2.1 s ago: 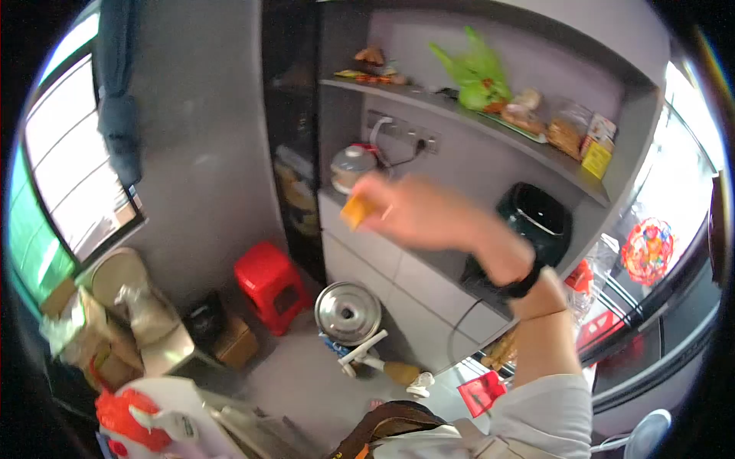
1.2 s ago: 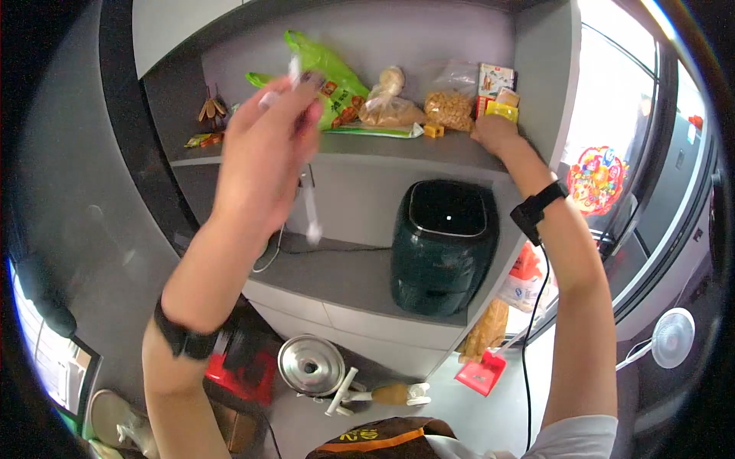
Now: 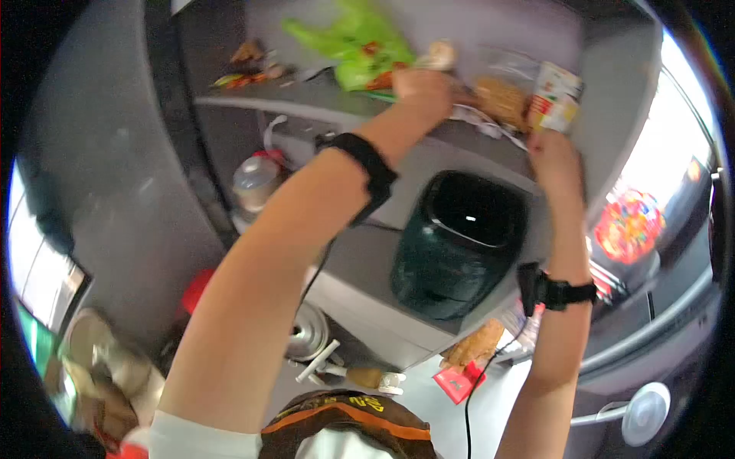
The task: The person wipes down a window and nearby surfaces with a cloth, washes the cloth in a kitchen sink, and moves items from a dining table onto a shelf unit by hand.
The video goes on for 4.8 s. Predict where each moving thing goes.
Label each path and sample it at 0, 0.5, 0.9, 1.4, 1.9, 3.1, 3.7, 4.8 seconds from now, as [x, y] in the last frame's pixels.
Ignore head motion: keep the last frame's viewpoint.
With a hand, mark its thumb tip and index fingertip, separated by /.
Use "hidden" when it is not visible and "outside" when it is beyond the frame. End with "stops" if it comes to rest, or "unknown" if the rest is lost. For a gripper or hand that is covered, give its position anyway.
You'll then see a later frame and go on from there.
red plastic bag: outside outside outside outside outside outside outside [134, 333]
left hand: [463, 99]/[433, 90] [344, 381]/[330, 362] outside outside outside outside unknown
right hand: [540, 141]/[540, 146] [401, 238]/[400, 214] [239, 452]/[215, 449] outside outside outside outside [127, 318]/[123, 313]

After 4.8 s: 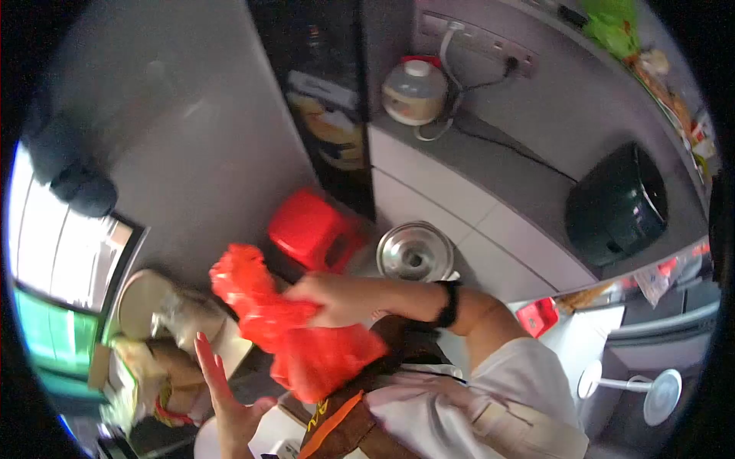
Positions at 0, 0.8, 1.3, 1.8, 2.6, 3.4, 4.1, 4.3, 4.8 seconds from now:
red plastic bag: [308, 342] outside outside outside hidden hidden hidden hidden hidden
left hand: [277, 406]/[195, 340] [344, 278]/[325, 216] [293, 271]/[262, 234] [295, 277]/[277, 239] [314, 448]/[310, 448] outside outside outside [295, 438]/[298, 439]

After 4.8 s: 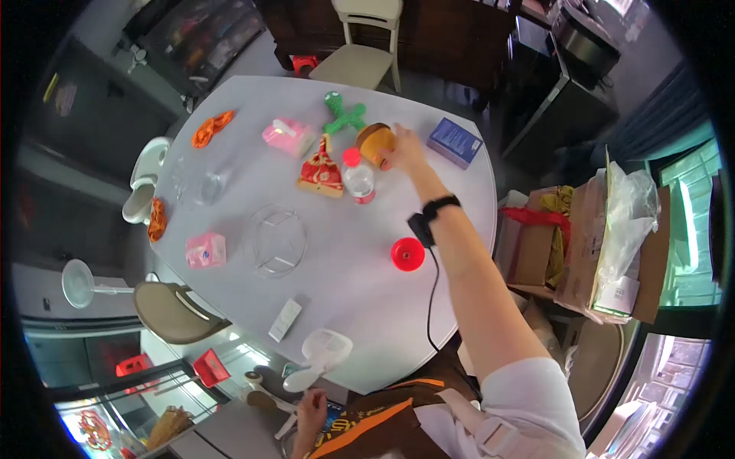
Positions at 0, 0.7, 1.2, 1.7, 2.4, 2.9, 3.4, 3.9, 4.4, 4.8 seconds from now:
toy cactus in an orange pot: [365, 132] [654, 233] [630, 200] [628, 212] [625, 232] [625, 232] [625, 232] [625, 232] hidden hidden
blue and white medicine box: [455, 142] [455, 142] [455, 142] [450, 140] [602, 263] [611, 316] [623, 359] [619, 337] [433, 356] outside
left hand: [323, 394]/[321, 390] [356, 376]/[358, 372] [364, 377]/[363, 371] [378, 375]/[378, 370] [391, 368]/[391, 363] [395, 372]/[396, 367] [400, 376]/[402, 371] [401, 378]/[402, 373] [407, 453]/[391, 413] outside
right hand: [381, 147]/[397, 121] [635, 272]/[665, 264] [612, 263]/[618, 260] [466, 150]/[487, 120] [632, 304]/[600, 265] [624, 364]/[612, 330] [624, 392]/[624, 364] [619, 371]/[616, 340] [459, 441]/[448, 407] outside

